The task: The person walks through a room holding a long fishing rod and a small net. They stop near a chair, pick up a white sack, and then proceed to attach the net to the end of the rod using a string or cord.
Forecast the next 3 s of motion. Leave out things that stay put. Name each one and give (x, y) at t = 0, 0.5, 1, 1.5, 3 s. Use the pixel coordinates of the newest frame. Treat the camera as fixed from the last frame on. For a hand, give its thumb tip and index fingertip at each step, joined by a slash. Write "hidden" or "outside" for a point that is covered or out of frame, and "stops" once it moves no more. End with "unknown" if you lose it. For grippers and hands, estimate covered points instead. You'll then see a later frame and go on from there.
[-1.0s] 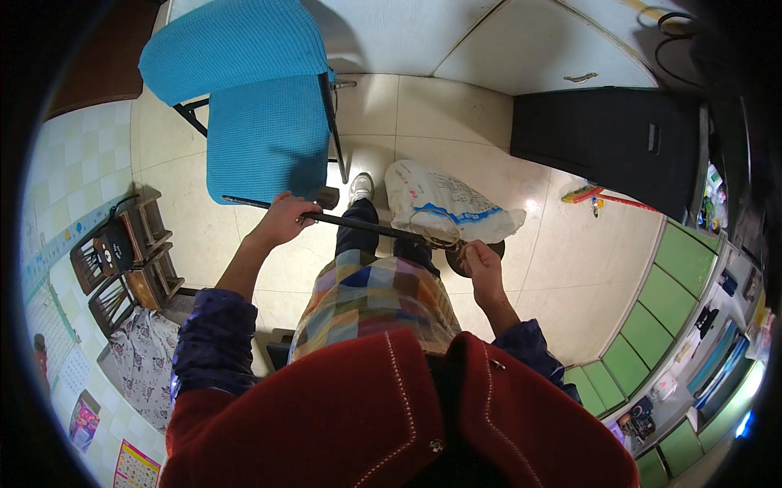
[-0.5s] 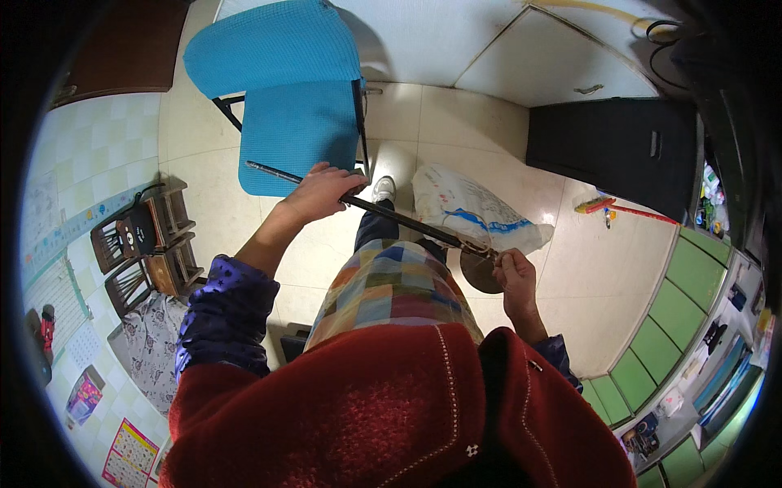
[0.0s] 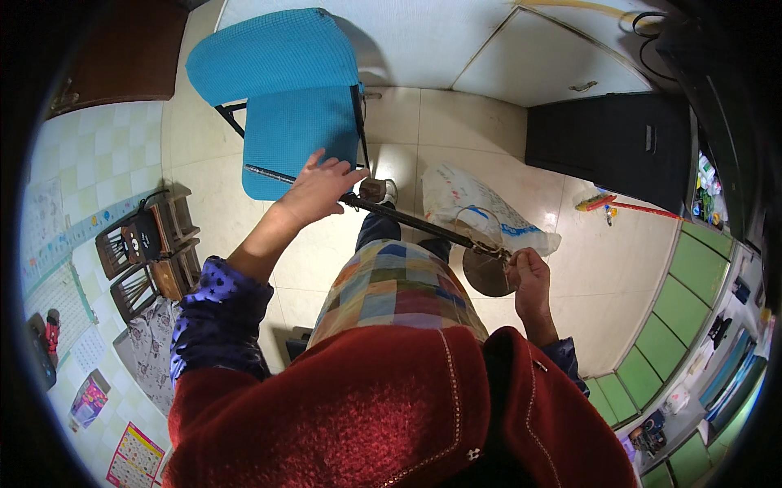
black steelyard scale rod with round pan: (379, 209) (383, 205) (397, 182) (433, 171) (467, 185)
white sack with blue print: (479, 211) (483, 210) (486, 209) (503, 208) (520, 215)
small metal counterweight: (373, 189) (371, 184) (384, 160) (427, 150) (446, 155)
left hand: (337, 210)/(366, 170) (301, 253)/(298, 217) (305, 247)/(306, 227) (369, 167)/(425, 117) (420, 150)/(426, 141)
right hand: (521, 252)/(513, 261) (534, 253)/(526, 262) (549, 258)/(541, 267) (563, 265)/(554, 273) (527, 236)/(519, 233)

